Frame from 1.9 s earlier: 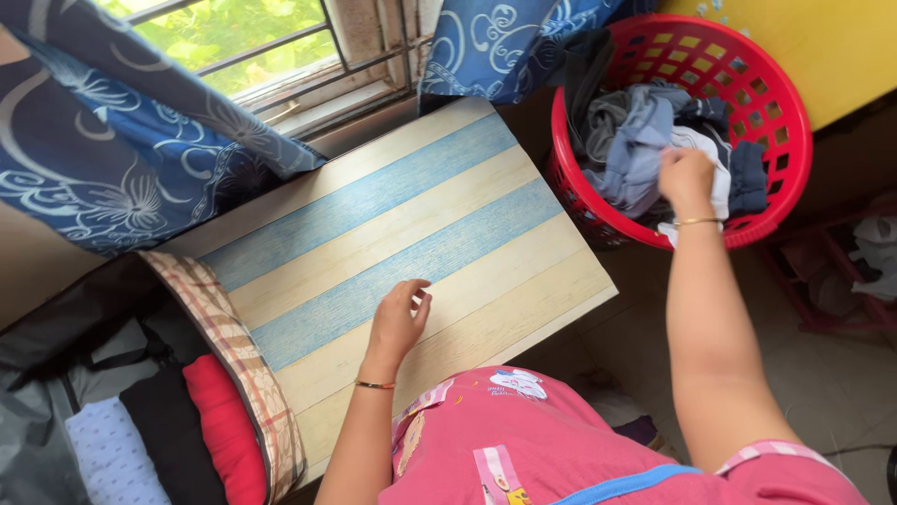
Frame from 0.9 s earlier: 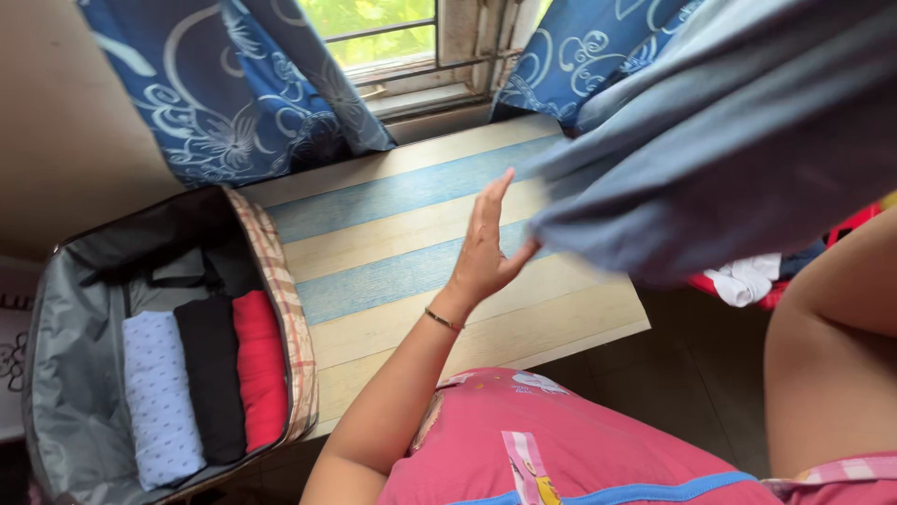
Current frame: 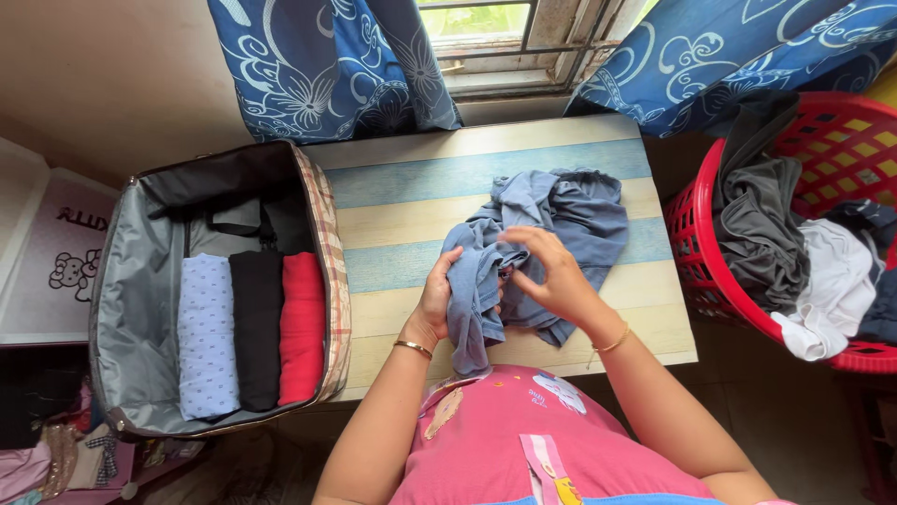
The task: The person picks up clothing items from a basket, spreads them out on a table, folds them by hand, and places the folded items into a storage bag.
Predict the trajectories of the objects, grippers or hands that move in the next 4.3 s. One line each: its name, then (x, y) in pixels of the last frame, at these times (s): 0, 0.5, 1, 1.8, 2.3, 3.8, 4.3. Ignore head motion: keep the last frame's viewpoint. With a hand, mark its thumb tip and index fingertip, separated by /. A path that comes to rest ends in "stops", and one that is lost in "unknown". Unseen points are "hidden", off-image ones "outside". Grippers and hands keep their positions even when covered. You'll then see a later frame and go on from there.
blue T-shirt with yellow triangle print: (533, 245) (533, 258) (557, 240) (543, 251) (511, 277) (477, 254) (515, 249)
left hand: (455, 247)/(498, 260) (390, 229)/(419, 219) (513, 266)/(505, 252) (478, 282)/(485, 275) (526, 241)/(539, 235) (500, 260)/(511, 247) (488, 236)/(497, 222)
right hand: (521, 266)/(513, 244) (625, 193)/(610, 213) (556, 268)/(561, 251) (612, 237)/(604, 238) (444, 424)/(430, 430) (462, 302)/(460, 294) (567, 178)/(544, 167)

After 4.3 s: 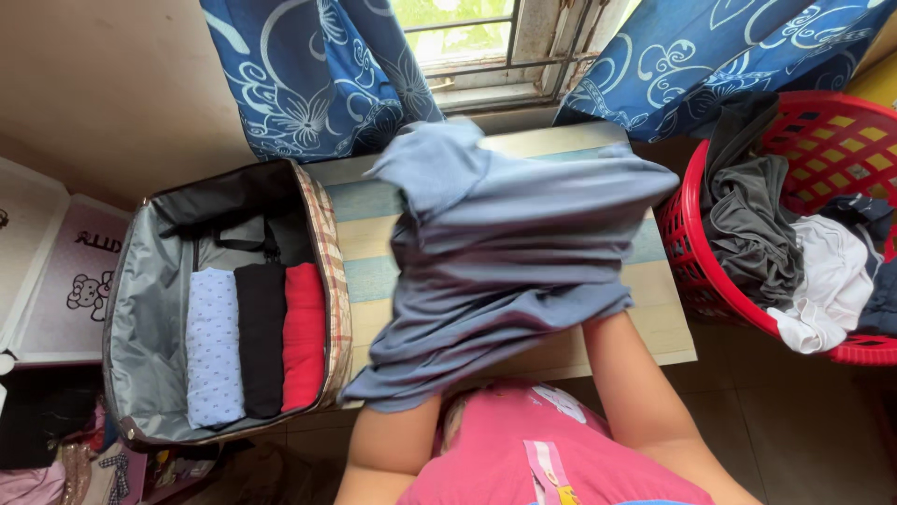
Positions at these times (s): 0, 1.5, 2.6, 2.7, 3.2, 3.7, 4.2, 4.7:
blue T-shirt with yellow triangle print: (505, 252) (525, 308) (531, 205) (541, 211) (508, 263) (513, 261) (513, 258) (518, 255)
left hand: (482, 242)/(491, 229) (526, 289)/(542, 267) (292, 220)/(312, 178) (319, 241)/(316, 182) (394, 243)/(359, 216) (467, 261)/(462, 242) (455, 245)/(451, 241) (474, 246)/(470, 238)
right hand: (555, 183)/(533, 174) (543, 251)/(526, 232) (832, 137)/(844, 105) (887, 147)/(868, 117) (639, 250)/(638, 240) (569, 263)/(573, 252) (633, 185)/(635, 174) (586, 228)/(587, 220)

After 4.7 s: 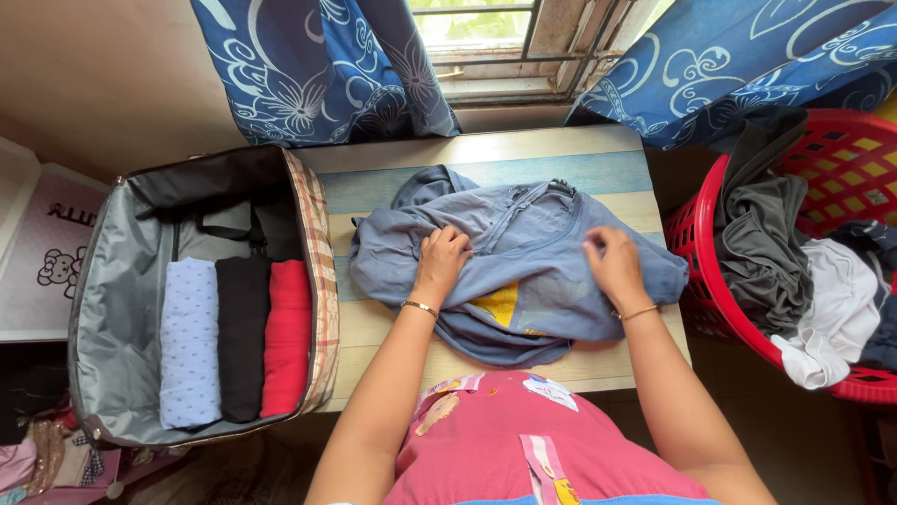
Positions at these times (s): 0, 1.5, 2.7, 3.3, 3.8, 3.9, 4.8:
blue T-shirt with yellow triangle print: (516, 267) (511, 265) (489, 269) (499, 269) (522, 266) (522, 265) (531, 167)
left hand: (471, 254)/(467, 246) (408, 188)/(398, 193) (541, 217)/(540, 222) (513, 196)/(510, 198) (434, 207)/(432, 207) (420, 179)/(418, 182) outside/(252, 28)
right hand: (587, 244)/(589, 236) (638, 186)/(621, 185) (586, 251)/(583, 249) (616, 225)/(623, 217) (659, 183)/(666, 172) (669, 181)/(673, 166) outside

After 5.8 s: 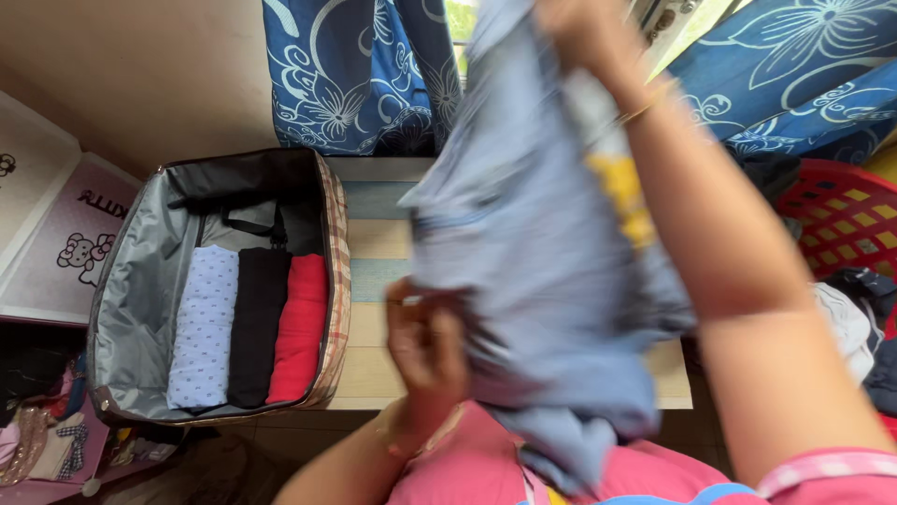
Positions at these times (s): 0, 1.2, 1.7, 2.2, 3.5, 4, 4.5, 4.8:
blue T-shirt with yellow triangle print: (540, 260) (531, 273) (527, 266) (528, 254) (519, 259) (518, 275) (519, 277) (519, 288)
left hand: (441, 298)/(433, 283) (407, 217)/(396, 200) (380, 179)/(375, 184) (349, 144)/(350, 155) (383, 315)/(386, 301) (384, 329)/(382, 318) (409, 312)/(409, 280) (409, 293)/(407, 268)
right hand: (503, 30)/(500, 5) (673, 195)/(678, 176) (658, 171)/(667, 172) (715, 146)/(722, 150) (701, 326)/(695, 337) (701, 378)/(711, 393) (694, 348)/(699, 366) (688, 356)/(697, 376)

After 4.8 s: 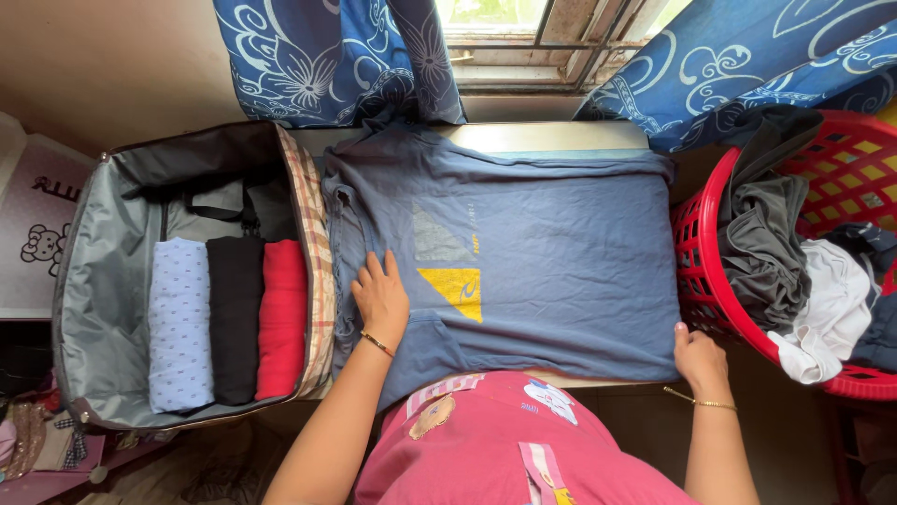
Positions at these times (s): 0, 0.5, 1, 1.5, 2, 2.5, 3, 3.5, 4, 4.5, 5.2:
left hand: (388, 277)/(385, 250) (373, 171)/(360, 154) (389, 138)/(365, 131) (375, 130)/(359, 141) (341, 96)/(346, 104) (336, 181)/(339, 193) (328, 215)/(328, 207) (362, 201)/(357, 188) (369, 218)/(347, 180) (388, 200)/(379, 175) (435, 224)/(438, 212)
right hand: (678, 321)/(686, 339) (662, 228)/(666, 223) (660, 162)/(657, 162) (673, 141)/(672, 147) (701, 123)/(698, 129) (716, 125)/(714, 127) (700, 151)/(722, 140) (639, 149)/(644, 145) (683, 127)/(687, 124) (665, 144)/(671, 149) (665, 192)/(707, 174)

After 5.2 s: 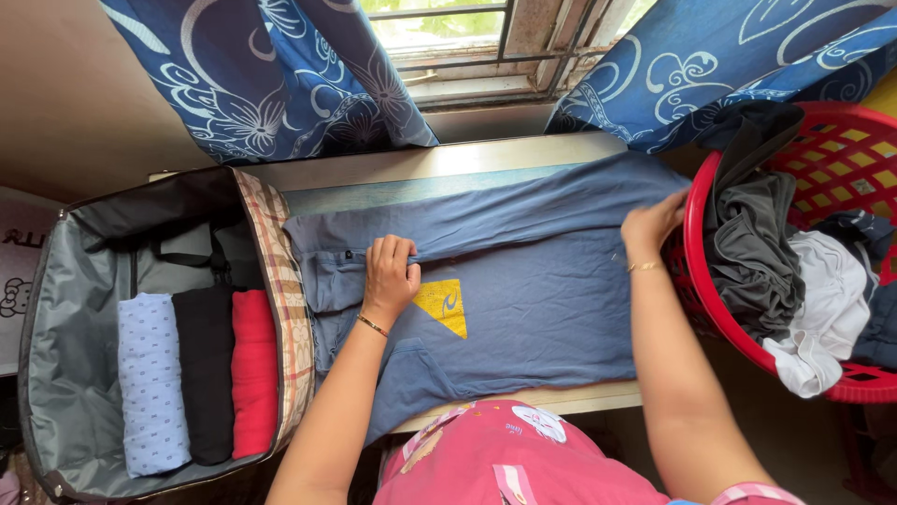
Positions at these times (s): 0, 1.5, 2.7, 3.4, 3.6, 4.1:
blue T-shirt with yellow triangle print: (493, 283) (480, 300) (464, 309) (462, 312) (466, 309) (470, 311)
left hand: (410, 265)/(411, 254) (331, 260)/(334, 243) (288, 336)/(293, 338) (280, 341)/(283, 345) (284, 347)/(286, 350) (303, 335)/(297, 327)
right hand: (653, 207)/(695, 187) (403, 256)/(396, 244) (344, 355)/(320, 340) (395, 321)/(404, 313) (403, 320)/(402, 301) (394, 346)/(377, 324)

